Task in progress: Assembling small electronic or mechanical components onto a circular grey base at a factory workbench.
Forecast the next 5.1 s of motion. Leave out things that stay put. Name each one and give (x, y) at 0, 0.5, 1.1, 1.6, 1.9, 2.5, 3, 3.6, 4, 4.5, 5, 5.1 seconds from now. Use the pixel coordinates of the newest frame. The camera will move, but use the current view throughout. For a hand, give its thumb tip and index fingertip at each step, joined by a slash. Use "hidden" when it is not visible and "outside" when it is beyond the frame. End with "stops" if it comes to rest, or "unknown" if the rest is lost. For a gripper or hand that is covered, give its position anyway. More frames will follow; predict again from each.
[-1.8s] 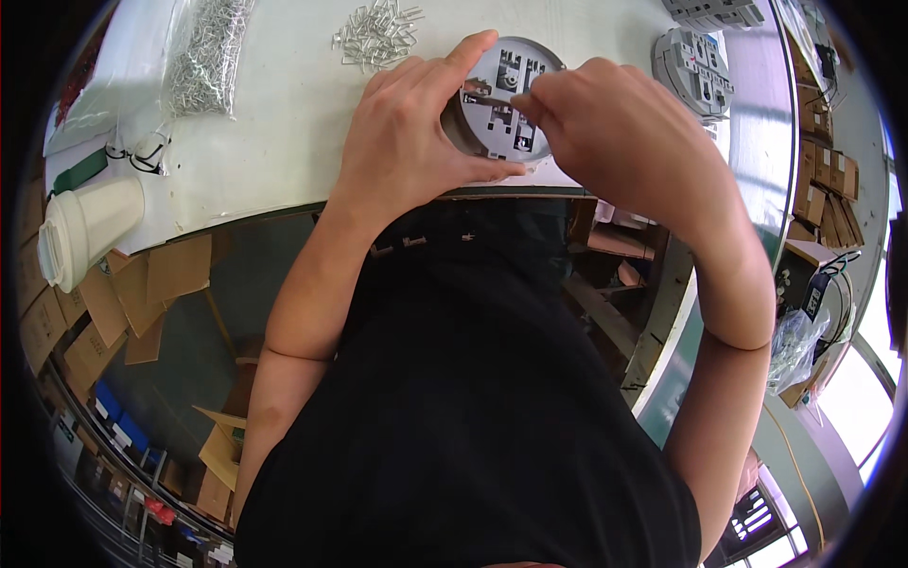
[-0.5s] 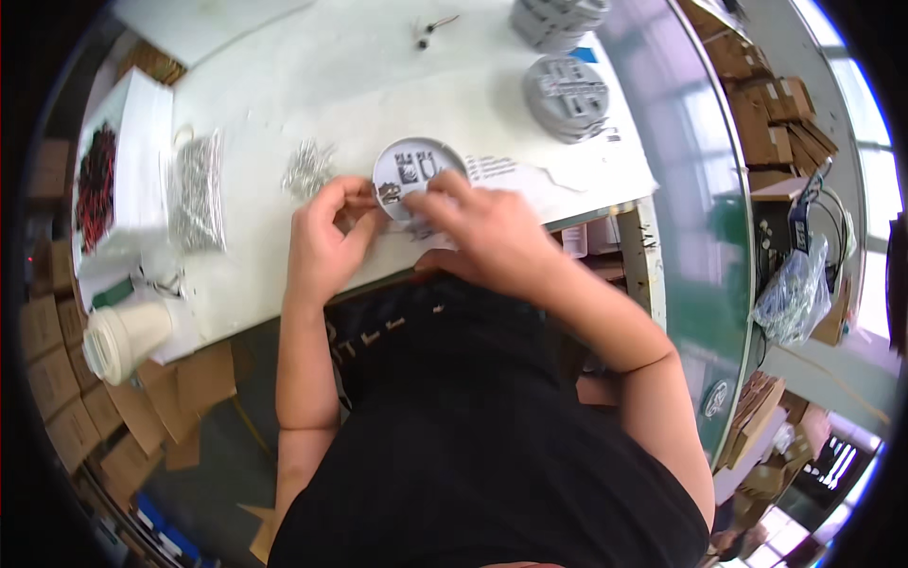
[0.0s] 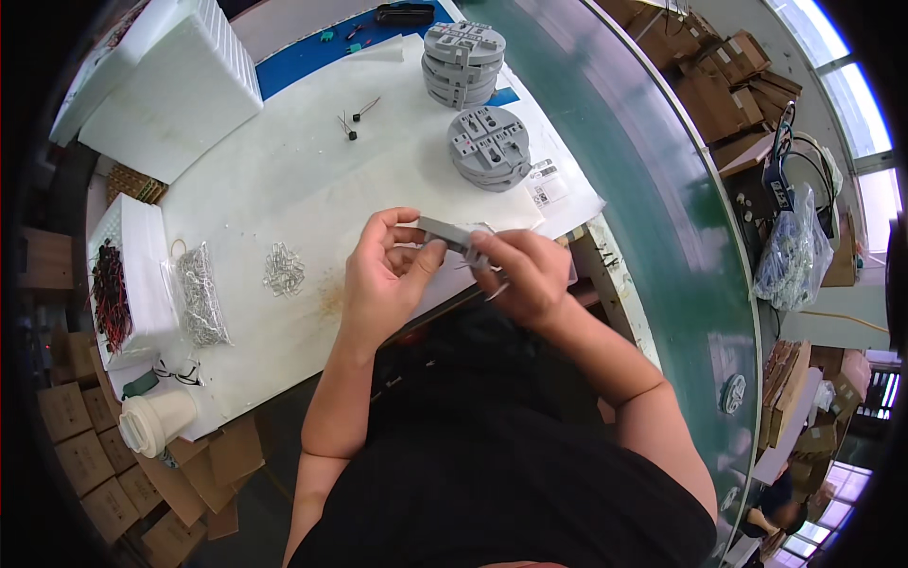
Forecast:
round grey plastic base: (457, 239) (579, 141) (580, 279) stops
round grey plastic base: (490, 141) (490, 141) (480, 142) (371, 254) (355, 273) (344, 289) (345, 290) (356, 285) stops
metal tweezers: (490, 277) (517, 202) (539, 137) (446, 219) (302, 215) (353, 168) (385, 198) (394, 244) (389, 263) (388, 268) (386, 272) (386, 277)
small green component: hidden hidden (356, 290) (330, 275) (358, 235) (324, 258) (329, 255) (306, 278) (295, 273) (300, 257) (326, 243) (336, 242)
left hand: (418, 233)/(419, 226) (391, 257)/(386, 232) (358, 292)/(351, 277) (374, 314)/(339, 275) (404, 292)/(365, 234) (385, 316)/(335, 263) (391, 316)/(340, 261) (317, 284)/(307, 291) (306, 283)/(301, 270) (301, 267)/(281, 247) (326, 255)/(318, 231) (339, 255)/(331, 227)
right hand: (476, 250)/(473, 233) (596, 148)/(614, 139) (544, 155)/(541, 142) (442, 220)/(429, 214) (319, 231)/(311, 224) (351, 208)/(359, 202) (381, 226)/(392, 220) (394, 249)/(379, 235) (396, 259)/(363, 242) (388, 258)/(361, 238) (389, 258)/(366, 228) (389, 258)/(375, 220)

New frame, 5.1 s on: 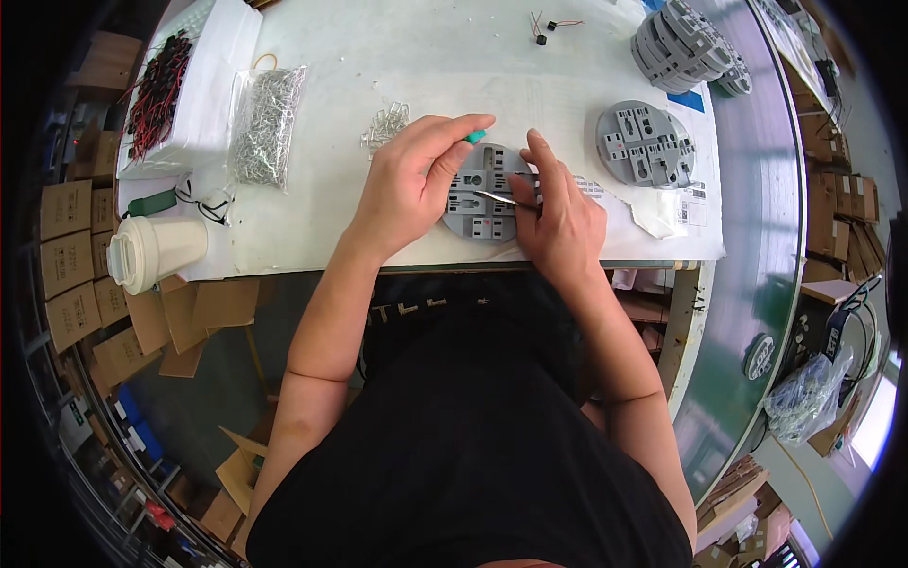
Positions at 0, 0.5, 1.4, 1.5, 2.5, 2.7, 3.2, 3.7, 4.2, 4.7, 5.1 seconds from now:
round grey plastic base: (487, 193) (500, 192) (470, 201) (470, 201) (470, 201) (470, 201) (470, 201) (470, 201) (463, 202) (506, 200) (524, 209)
metal tweezers: (505, 200) (505, 202) (607, 169) (609, 171) (579, 198) (577, 202) (564, 190) (510, 231) (574, 199) (627, 240) (531, 194)
small green component: (475, 136) (495, 156) (499, 154) (499, 154) (499, 154) (499, 154) (499, 154) (499, 154) (499, 154) hidden hidden
small black component with wire leads: (541, 40) (541, 40) (535, 179) (534, 187) (519, 206) (521, 209) (531, 199) hidden hidden hidden hidden
left hand: (472, 152)/(479, 118) (489, 168)/(496, 141) (510, 191)/(506, 154) (511, 194)/(508, 161) (494, 215)/(485, 211) (496, 216)/(486, 213) (500, 201)/(486, 197) (503, 202)/(484, 199) (504, 203)/(484, 201) (526, 222)/(552, 133) (515, 242)/(500, 139)
right hand: (516, 182)/(527, 136) (521, 181)/(528, 138) (541, 185)/(538, 160) (539, 190)/(537, 164) (521, 217)/(524, 197) (520, 217)/(526, 198) (535, 209)/(541, 191) (535, 229)/(543, 229) (557, 153)/(535, 203) (699, 173)/(630, 183) (548, 203)/(569, 212)

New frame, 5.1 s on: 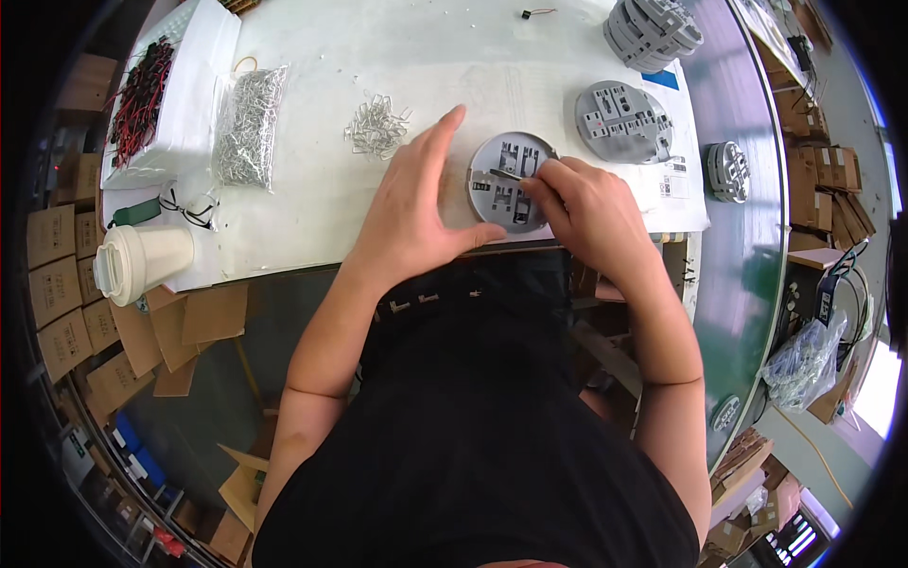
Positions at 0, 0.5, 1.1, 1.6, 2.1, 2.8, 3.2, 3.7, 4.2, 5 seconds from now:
round grey plastic base: (514, 182) (515, 170) (518, 174) (514, 176) (516, 177) (516, 174) (513, 160) (804, 180) (750, 253) (750, 253)
round grey plastic base: (735, 170) (735, 170) (735, 170) (735, 170) (735, 170) (735, 170) (735, 170) (735, 170) (747, 285) (466, 33)
short stack of round grey bases: (721, 173) (721, 173) (721, 173) (721, 173) (721, 173) (721, 173) (721, 173) (721, 173) (735, 284) (458, 50)
metal tweezers: (515, 177) (514, 190) (512, 187) (498, 185) (502, 187) (504, 180) hidden hidden hidden (471, 35)
left hand: (503, 225)/(482, 124) (510, 237)/(491, 129) (509, 236)/(491, 127) (509, 235)/(493, 126) (508, 231)/(495, 128) (501, 223)/(491, 123) (480, 193)/(473, 167) (472, 175)/(484, 150) (457, 182)/(454, 172) (486, 195)/(479, 189)
right hand: (533, 185)/(554, 193) (529, 190)/(554, 204) (524, 189)/(554, 201) (515, 190)/(545, 205) (526, 195)/(548, 204) (525, 195)/(548, 202) (516, 218)/(525, 188) (755, 141)/(759, 132) (716, 285)/(745, 270) (488, 84)/(497, 18)

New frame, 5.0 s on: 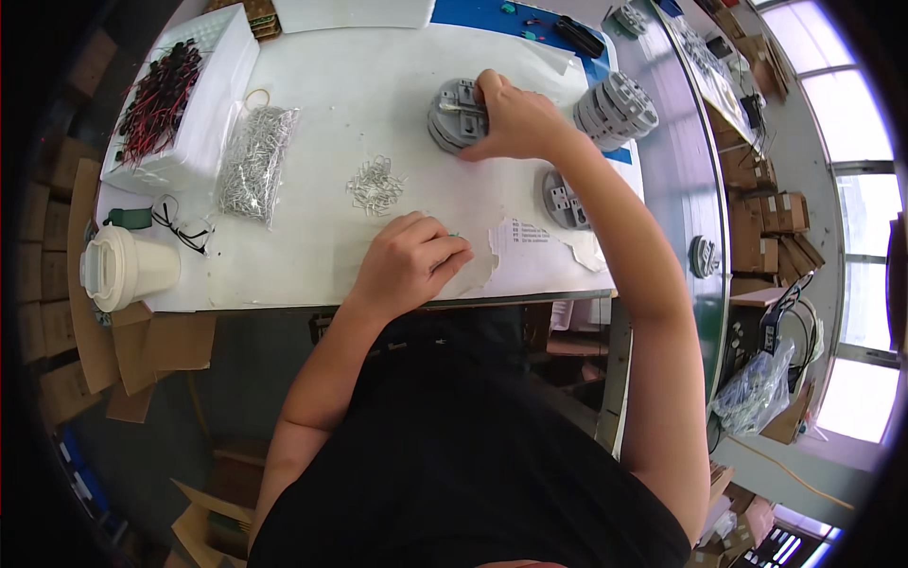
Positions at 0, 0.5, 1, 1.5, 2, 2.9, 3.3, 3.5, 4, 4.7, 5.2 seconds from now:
round grey plastic base: (464, 109) (455, 89) (459, 93) (469, 230) (471, 243) (462, 232) (462, 235) (460, 236) (461, 236) (451, 233) (448, 241)
short stack of round grey bases: (455, 124) (455, 102) stops
metal tweezers: (463, 108) (397, 154) (481, 177) (557, 202) (514, 179) (502, 176) (503, 170) (498, 174) (496, 182) (479, 231) (481, 232)
small green component: hidden (469, 266) (469, 221) (469, 177) (457, 197) (449, 188) (451, 190) (450, 190) (449, 189) (449, 200) (459, 204)
left hand: (463, 254)/(458, 248) (469, 284)/(466, 281) (452, 126)/(460, 53) (455, 266)/(491, 172) (466, 286)/(477, 196) (468, 278)/(465, 187) (468, 276)/(466, 188) (468, 276)/(465, 188) (469, 277)/(466, 188) (457, 248)/(456, 185) (454, 216)/(460, 195)
right hand: (471, 154)/(486, 94) (417, 175)/(410, 166) (466, 198)/(468, 188) (531, 201)/(533, 201) (489, 202)/(494, 198) (480, 198)/(489, 195) (480, 192)/(487, 192) (478, 196)/(487, 196) (481, 202)/(490, 200) (483, 231)/(488, 217) (480, 238)/(489, 227)

